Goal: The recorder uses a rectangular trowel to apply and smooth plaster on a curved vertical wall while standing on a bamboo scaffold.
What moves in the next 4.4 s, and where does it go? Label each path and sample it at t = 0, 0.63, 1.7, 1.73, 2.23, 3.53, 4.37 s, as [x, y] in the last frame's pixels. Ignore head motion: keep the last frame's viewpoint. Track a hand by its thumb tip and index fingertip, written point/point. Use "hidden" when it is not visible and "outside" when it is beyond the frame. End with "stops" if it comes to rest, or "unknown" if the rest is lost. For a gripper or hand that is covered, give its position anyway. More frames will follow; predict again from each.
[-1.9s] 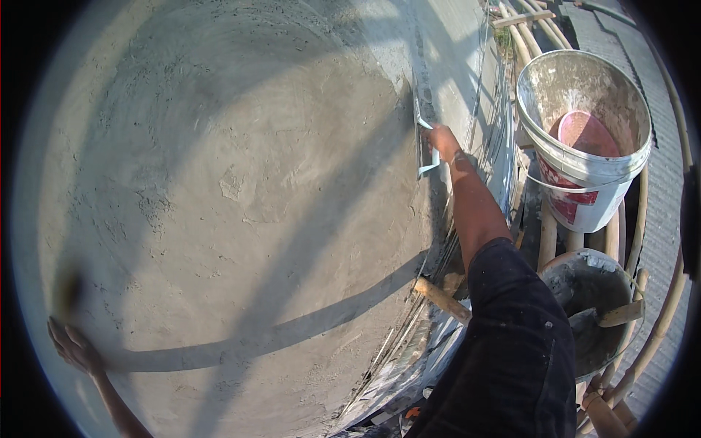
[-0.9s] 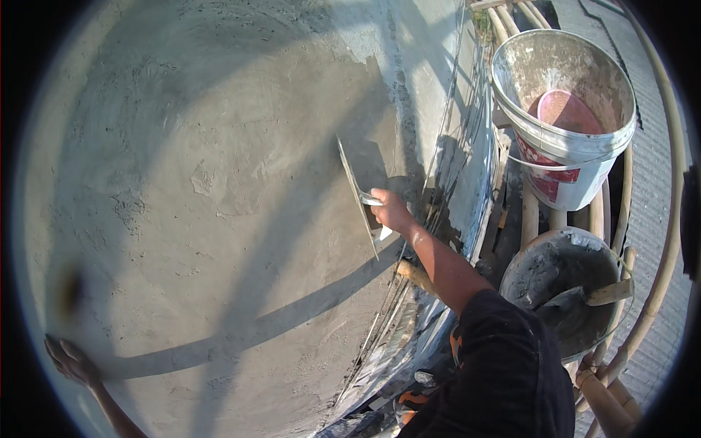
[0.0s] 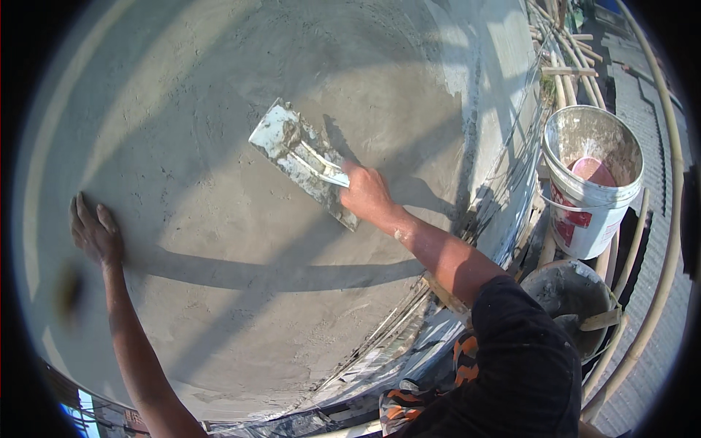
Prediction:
rectangular plastering trowel with white handle: [305, 163] [312, 68] [245, 51] [246, 54] [270, 161] [271, 194] [313, 179]
right hand: [343, 185]/[344, 175] [345, 73]/[341, 71] [282, 68]/[283, 61] [280, 68]/[279, 62] [302, 183]/[303, 172] [299, 198]/[300, 183] [346, 181]/[344, 172]

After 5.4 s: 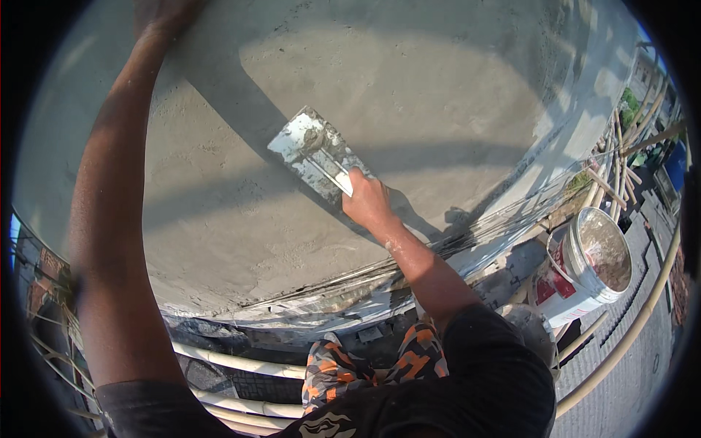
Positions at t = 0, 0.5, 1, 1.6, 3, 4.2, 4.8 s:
rectangular plastering trowel with white handle: [321, 160] [404, 100] [368, 268] [392, 310] [472, 320] [469, 276] [430, 244]
small wooden-handled mason's trowel: hidden hidden [525, 365] hidden [511, 370] [517, 364] [550, 382]
right hand: [349, 191]/[354, 180] [419, 109]/[419, 102] [367, 289]/[362, 275] [413, 342]/[414, 328] [521, 385]/[521, 386] [519, 369]/[522, 365] [444, 259]/[431, 247]

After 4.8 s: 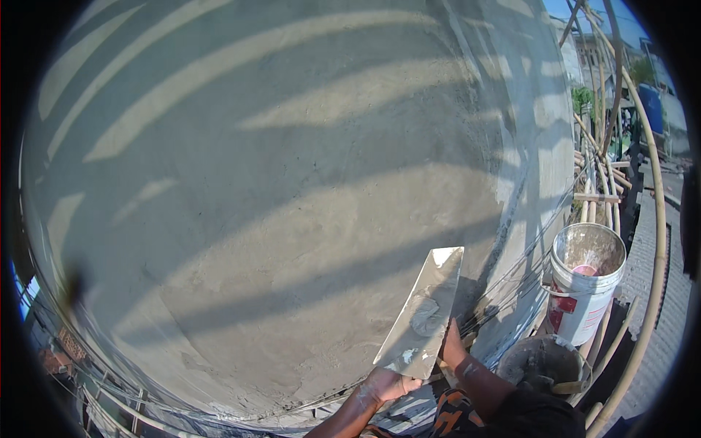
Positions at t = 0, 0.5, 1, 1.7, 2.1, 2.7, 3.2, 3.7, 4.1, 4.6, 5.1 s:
rectangular plastering trowel with white handle: [423, 313] [447, 248] [470, 93] [397, 96] [310, 131] [457, 110] [387, 169] [352, 146] [374, 182] [427, 208] [284, 236]
left hand: [401, 345]/[417, 344] [393, 300]/[408, 313] [203, 160]/[188, 145] [192, 164]/[180, 148] [195, 162]/[184, 145] [205, 154]/[194, 139] [191, 162]/[179, 147] [194, 158]/[180, 143] [195, 160]/[183, 144] [193, 160]/[181, 144] [199, 157]/[189, 140]
right hand: [436, 321]/[425, 315] [444, 263]/[439, 255] [476, 102]/[477, 98] [415, 109]/[417, 104] [344, 136]/[337, 129] [466, 120]/[467, 108] [417, 185]/[417, 171] [382, 158]/[378, 142] [404, 200]/[404, 186] [435, 228]/[439, 218] [316, 252]/[310, 241]

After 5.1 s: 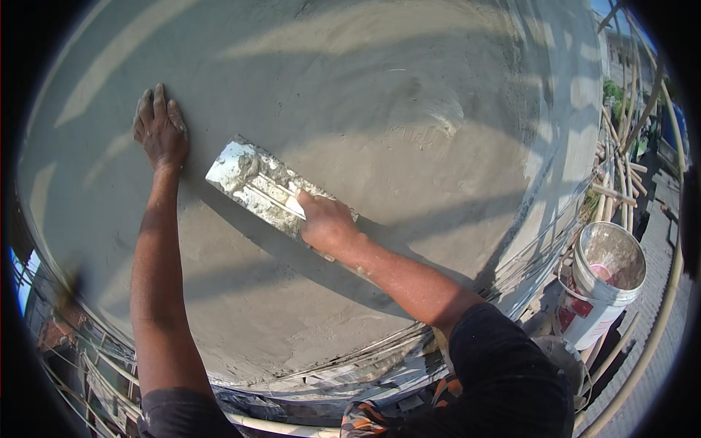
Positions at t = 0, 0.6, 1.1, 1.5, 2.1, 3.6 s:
rectangular plastering trowel with white handle: [274, 195] [321, 142] [427, 181] [318, 209] [438, 126] [274, 251]
right hand: [313, 216]/[306, 202] [358, 151]/[349, 135] [430, 202]/[429, 197] [360, 228]/[356, 218] [456, 141]/[452, 135] [289, 291]/[296, 280]

